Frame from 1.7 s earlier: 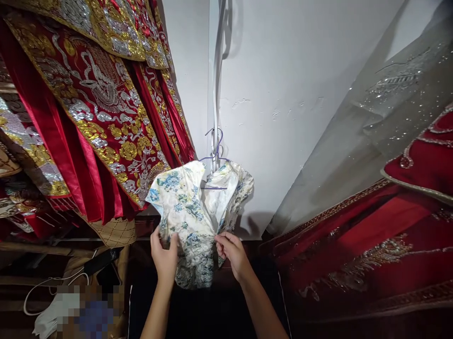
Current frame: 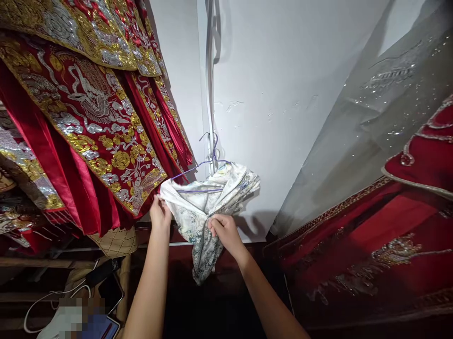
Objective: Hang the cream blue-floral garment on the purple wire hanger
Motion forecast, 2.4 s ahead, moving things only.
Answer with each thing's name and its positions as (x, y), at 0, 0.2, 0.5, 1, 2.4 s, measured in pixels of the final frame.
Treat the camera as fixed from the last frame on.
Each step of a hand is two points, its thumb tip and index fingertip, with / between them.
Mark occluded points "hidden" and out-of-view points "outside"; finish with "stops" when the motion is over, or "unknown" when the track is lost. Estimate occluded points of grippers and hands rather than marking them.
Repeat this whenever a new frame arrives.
cream blue-floral garment: (207, 212) (220, 213) (233, 215) (216, 261) (210, 224)
purple wire hanger: (211, 173) (211, 173) (211, 173) (211, 173) (224, 179)
right hand: (212, 222)/(211, 231) (221, 225)/(219, 233) (233, 232)/(232, 242) (216, 234)/(208, 230) (237, 201)/(240, 209)

